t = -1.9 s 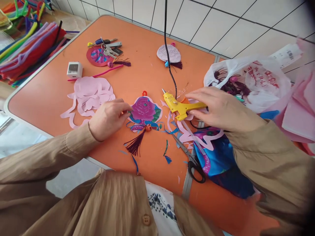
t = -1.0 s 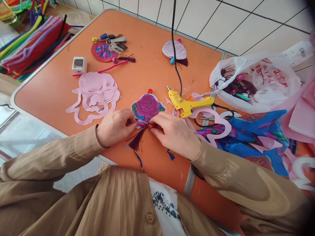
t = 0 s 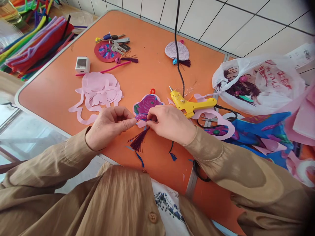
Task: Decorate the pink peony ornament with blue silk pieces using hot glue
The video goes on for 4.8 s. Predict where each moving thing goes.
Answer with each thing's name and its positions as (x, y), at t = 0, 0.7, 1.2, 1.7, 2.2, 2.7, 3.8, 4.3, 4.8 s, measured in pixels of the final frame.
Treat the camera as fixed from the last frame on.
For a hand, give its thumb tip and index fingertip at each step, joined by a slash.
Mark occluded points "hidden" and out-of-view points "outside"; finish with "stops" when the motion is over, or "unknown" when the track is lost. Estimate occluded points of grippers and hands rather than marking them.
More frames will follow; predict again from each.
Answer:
left hand: (138, 121)/(132, 126) (134, 135)/(132, 142) (134, 135)/(132, 142) (139, 127)/(136, 133) (141, 127)/(136, 132) (140, 127)/(135, 132) (136, 129)/(132, 132) (131, 126)/(136, 129) (140, 130)/(143, 128)
right hand: (147, 120)/(149, 121) (153, 122)/(150, 121) (155, 117)/(153, 121) (157, 116)/(155, 120) (156, 116)/(155, 121) (155, 119)/(153, 122) (154, 119)/(149, 123) (155, 119)/(149, 122) (157, 123)/(145, 127)

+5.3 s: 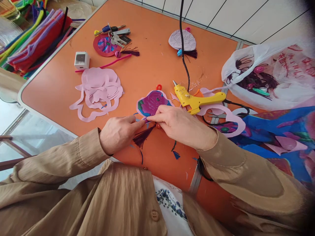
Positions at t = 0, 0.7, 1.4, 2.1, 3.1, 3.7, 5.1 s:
left hand: (142, 127)/(144, 123) (141, 127)/(146, 122) (137, 121)/(148, 121) (142, 124)/(145, 120) (137, 128)/(146, 126) (139, 127)/(143, 124) (139, 124)/(137, 127)
right hand: (160, 119)/(148, 123) (159, 119)/(152, 123) (159, 118)/(152, 122) (158, 119)/(152, 122) (159, 119)/(144, 115) (160, 122)/(145, 122) (149, 126)/(144, 123)

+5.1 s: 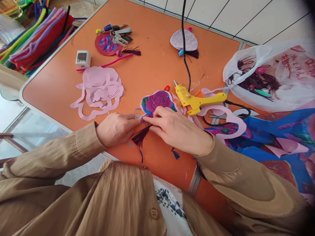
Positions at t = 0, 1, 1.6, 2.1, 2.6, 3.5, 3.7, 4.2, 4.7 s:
left hand: (139, 123)/(137, 126) (138, 122)/(142, 124) (135, 121)/(138, 125) (150, 124)/(141, 120) (146, 119)/(143, 121) (142, 118)/(138, 120) (141, 117)/(139, 118) (140, 114)/(138, 119) (136, 111)/(136, 118)
right hand: (150, 126)/(144, 122) (153, 124)/(143, 121) (155, 123)/(143, 119) (155, 121)/(150, 118) (155, 122)/(151, 120) (156, 123)/(151, 120) (156, 123)/(151, 120) (156, 123)/(151, 120) (155, 122)/(151, 124)

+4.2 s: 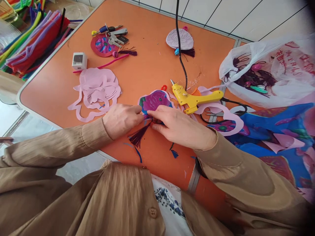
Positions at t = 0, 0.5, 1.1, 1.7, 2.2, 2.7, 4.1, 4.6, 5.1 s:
left hand: (138, 115)/(136, 120) (133, 112)/(134, 119) (133, 119)/(137, 119) (141, 120)/(136, 119) (131, 118)/(136, 120) (134, 119)/(137, 120) (143, 113)/(141, 116) (145, 109)/(142, 113) (145, 109)/(142, 114)
right hand: (154, 123)/(148, 120) (152, 122)/(148, 124) (153, 122)/(148, 122) (153, 123)/(144, 120) (153, 123)/(148, 124) (152, 122)/(149, 122) (152, 122)/(149, 123) (152, 123)/(150, 125) (162, 117)/(154, 118)

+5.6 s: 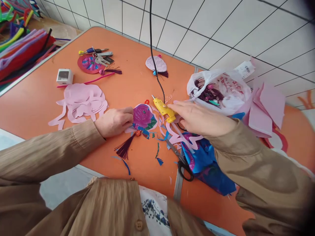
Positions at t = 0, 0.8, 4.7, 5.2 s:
yellow hot glue gun: (165, 110) (180, 123) hidden hidden
right hand: (179, 117)/(167, 111) (181, 132)/(172, 122) unknown

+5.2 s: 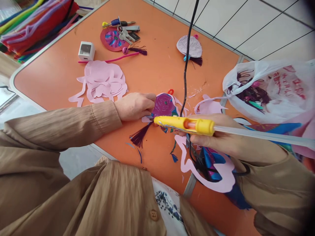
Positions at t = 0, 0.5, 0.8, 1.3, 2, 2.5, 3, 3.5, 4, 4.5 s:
yellow hot glue gun: hidden (174, 121) (174, 122) (174, 121) (174, 122) (174, 121) (174, 122) (195, 122) (236, 99) outside
pink peony ornament with tassel: (164, 108) (164, 108) (164, 108) (164, 108) (164, 108) (164, 108) (164, 108) (164, 109) (162, 108) (172, 106)
pink felt outline scrap: hidden (199, 159) (200, 160) (200, 159) (205, 162) (205, 162) (207, 163) (209, 162) (197, 123) (206, 125)
left hand: (150, 110)/(146, 115) (150, 110)/(146, 115) (150, 110)/(146, 115) (149, 111)/(146, 115) (150, 110)/(146, 115) (150, 111)/(146, 115) (150, 111)/(146, 115) (150, 110)/(145, 116) (149, 102)/(144, 105) (157, 108)/(147, 111)

